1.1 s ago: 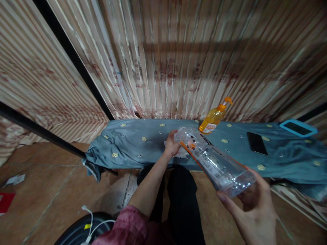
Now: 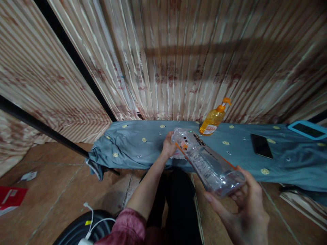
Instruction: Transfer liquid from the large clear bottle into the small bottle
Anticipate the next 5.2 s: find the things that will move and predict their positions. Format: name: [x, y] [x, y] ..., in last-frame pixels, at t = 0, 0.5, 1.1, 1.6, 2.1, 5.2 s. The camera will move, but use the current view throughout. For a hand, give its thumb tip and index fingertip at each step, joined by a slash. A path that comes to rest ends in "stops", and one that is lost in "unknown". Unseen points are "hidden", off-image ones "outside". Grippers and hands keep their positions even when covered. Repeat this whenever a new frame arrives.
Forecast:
right hand: [205, 193]/[237, 168] [200, 190]/[237, 171] [200, 191]/[240, 175] [206, 195]/[245, 174] [209, 195]/[247, 173] [205, 195]/[245, 169]

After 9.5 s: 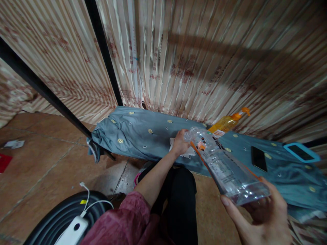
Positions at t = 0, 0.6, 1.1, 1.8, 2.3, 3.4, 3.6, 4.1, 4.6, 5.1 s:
large clear bottle with orange label: [225, 167] [226, 166] [226, 167] [230, 167] [231, 166] [233, 168] stops
right hand: [219, 198]/[262, 177] [220, 198]/[263, 177] [221, 198]/[262, 177] [228, 192]/[263, 174] [230, 193]/[266, 176] [235, 192]/[271, 180] [235, 190]/[268, 179] [235, 191]/[265, 178] [236, 192]/[268, 181] [237, 191]/[266, 179]

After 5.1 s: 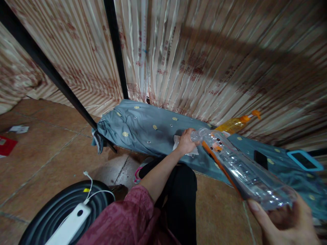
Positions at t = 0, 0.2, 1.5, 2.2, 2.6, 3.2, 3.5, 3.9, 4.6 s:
right hand: [246, 193]/[275, 183] [245, 194]/[277, 184] [246, 192]/[277, 182] [247, 191]/[277, 179] [250, 190]/[281, 181] [254, 193]/[282, 177] [254, 191]/[277, 176] [252, 192]/[281, 180] [249, 192]/[283, 178]

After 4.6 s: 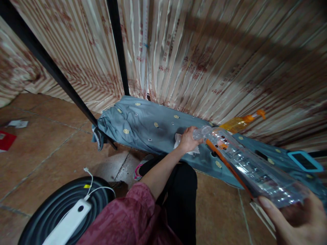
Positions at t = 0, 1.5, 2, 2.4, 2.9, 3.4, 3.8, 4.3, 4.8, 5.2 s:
large clear bottle with orange label: [251, 167] [251, 167] [249, 167] [248, 168] [238, 166] [223, 162] [213, 159] [185, 150] [168, 143] [167, 127]
left hand: [200, 142]/[198, 131] [200, 141]/[198, 130] [200, 142]/[199, 131] [201, 141]/[199, 130] [200, 142]/[197, 126] [198, 142]/[196, 127] [198, 142]/[194, 125] [175, 147]/[175, 139] [173, 148]/[164, 139] [174, 131]/[165, 121]

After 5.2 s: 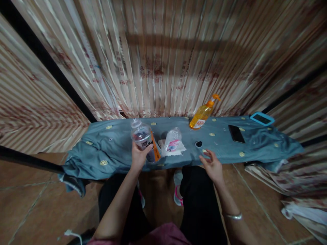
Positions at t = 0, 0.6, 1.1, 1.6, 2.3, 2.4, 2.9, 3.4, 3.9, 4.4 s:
large clear bottle with orange label: [145, 142] [147, 138] [149, 135] [150, 135] [153, 135] stops
translucent white bottle cap: [199, 145] hidden hidden [197, 144] [192, 128] [177, 127] [156, 122] [151, 123] stops
small black cap: [199, 144] [201, 144] [201, 143] [196, 143] [188, 145] stops
right hand: [200, 153]/[203, 150] [196, 143]/[199, 140] [195, 142]/[199, 139] [192, 144]/[196, 140] [192, 132]/[195, 127] [179, 131]/[182, 121] [160, 128]/[154, 118] [157, 128]/[152, 125] [150, 127]/[159, 124] [151, 128]/[156, 125]

